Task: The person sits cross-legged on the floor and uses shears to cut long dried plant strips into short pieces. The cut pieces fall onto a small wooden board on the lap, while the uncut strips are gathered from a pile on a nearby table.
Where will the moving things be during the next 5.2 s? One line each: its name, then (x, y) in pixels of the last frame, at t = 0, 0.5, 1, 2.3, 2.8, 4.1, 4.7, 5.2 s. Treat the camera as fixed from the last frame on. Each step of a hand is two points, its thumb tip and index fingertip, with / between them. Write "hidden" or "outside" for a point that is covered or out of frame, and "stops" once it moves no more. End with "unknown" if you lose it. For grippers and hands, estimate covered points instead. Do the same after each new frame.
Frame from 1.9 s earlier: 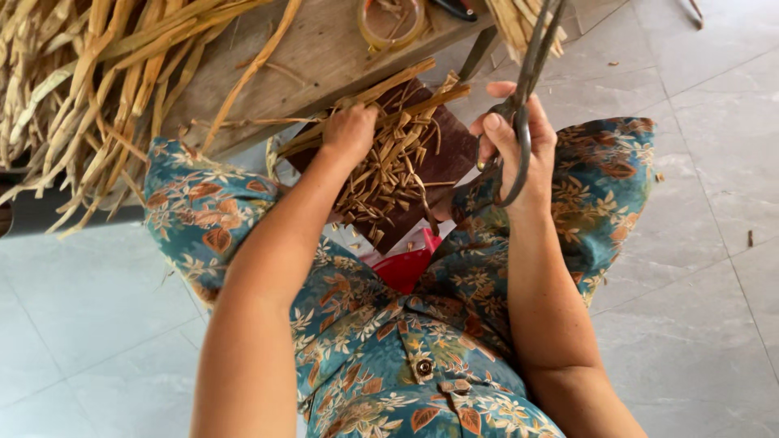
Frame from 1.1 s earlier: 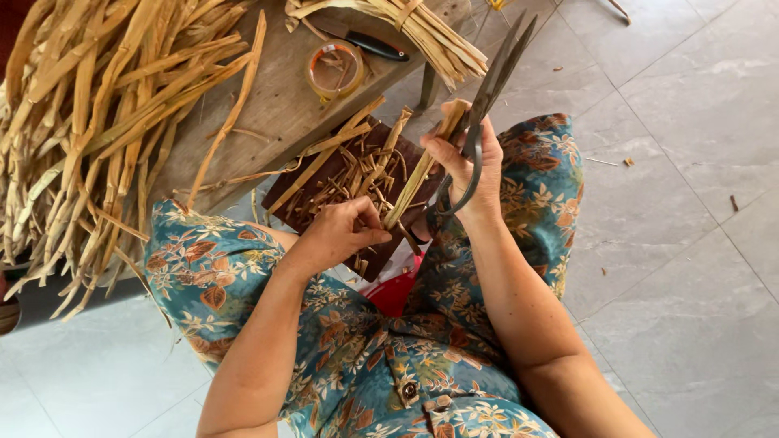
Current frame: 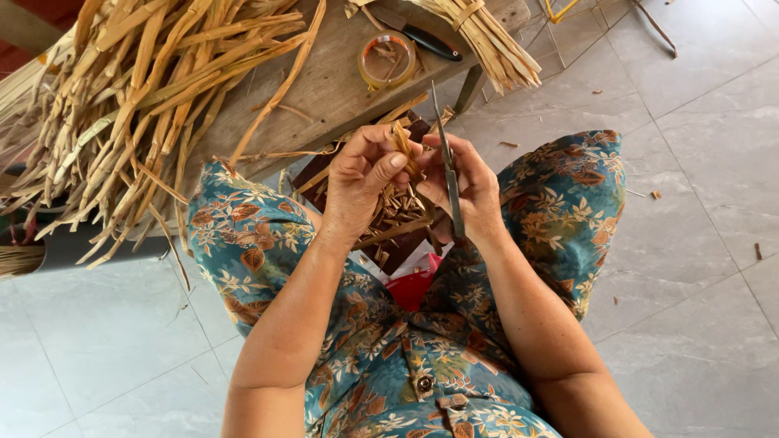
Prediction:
large black metal shears: (447, 162) (426, 168) (422, 171) (428, 168) (605, 129) (475, 136) (485, 142) (510, 130)
long tan dried plant strip: (424, 219) (420, 219) (417, 234) (416, 237) (416, 191) (340, 242) (339, 254) (320, 233)
left hand: (401, 156)/(399, 141) (385, 148)/(386, 138) (388, 150)/(381, 149) (396, 153)/(392, 150) (456, 227)/(468, 228) (348, 154)/(344, 121) (365, 172)/(368, 143) (391, 202)/(385, 189)
right hand: (418, 185)/(431, 137) (399, 202)/(418, 143) (396, 204)/(416, 149) (401, 197)/(412, 166) (566, 124)/(583, 110) (450, 162)/(467, 125) (463, 155)/(471, 143) (484, 136)/(490, 130)

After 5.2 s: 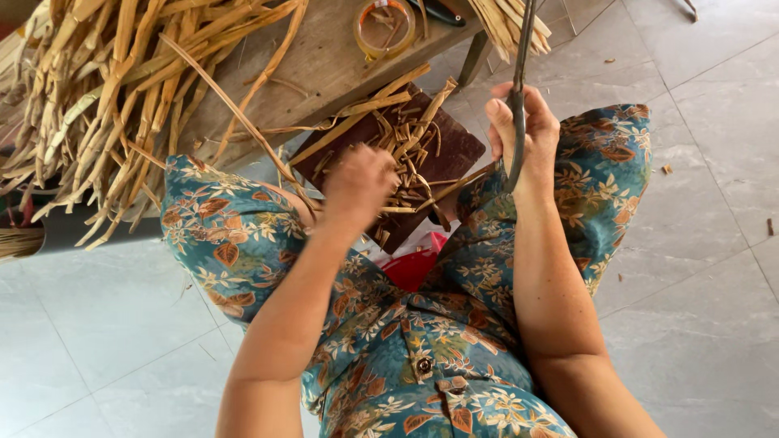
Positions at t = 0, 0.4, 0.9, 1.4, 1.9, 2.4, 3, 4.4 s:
large black metal shears: (517, 95) (525, 87) (590, 82) (577, 83) (566, 91) (529, 94) (511, 96) (492, 105)
long tan dried plant strip: (316, 209) (316, 204) (281, 182) (233, 153) (166, 111) stops
dried plant strip with thick pale end: (425, 119) (425, 119) (425, 119) (425, 119) (425, 119) (430, 131) (456, 165) (446, 128)
left hand: (390, 176)/(383, 163) (405, 194)/(407, 191) (123, 83)/(69, 21) unknown
right hand: (489, 101)/(495, 96) (499, 94)/(504, 85) (573, 78)/(566, 73) (558, 78)/(552, 72) (544, 89)/(541, 82) (504, 93)/(508, 82) (462, 124)/(483, 81) (448, 129)/(473, 88)

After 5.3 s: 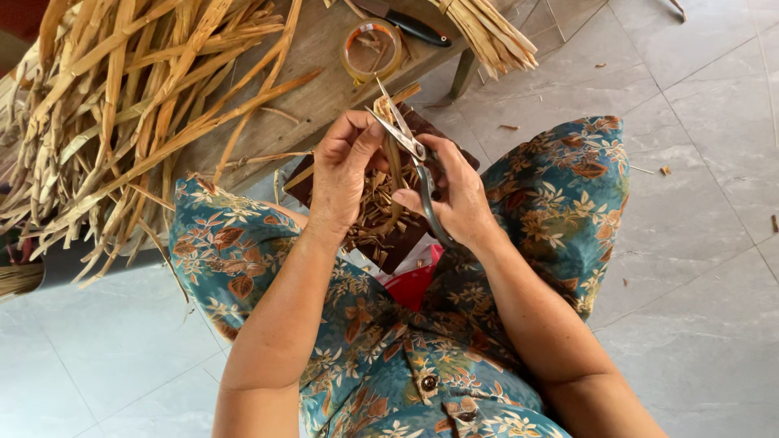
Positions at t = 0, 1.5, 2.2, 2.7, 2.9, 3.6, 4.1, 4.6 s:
large black metal shears: (417, 156) (466, 142) (662, 104) (445, 133) (450, 145) (451, 150) (471, 135) (432, 161)
dried plant strip with thick pale end: (396, 195) (410, 163) (411, 151) (342, 204) (346, 208) (348, 212) (349, 211) (358, 192)
left hand: (379, 129)/(383, 133) (423, 154)/(427, 156) (325, 129)/(338, 111) (344, 137)/(351, 134) (357, 151)/(355, 143) (359, 158)/(357, 152) (348, 141)/(360, 141) (316, 129)/(345, 121)
right hand: (394, 195)/(421, 139) (440, 149)/(451, 128) (608, 109)/(621, 92) (425, 168)/(447, 127) (428, 175)/(444, 132) (429, 181)/(448, 140) (444, 149)/(453, 146) (398, 167)/(413, 160)

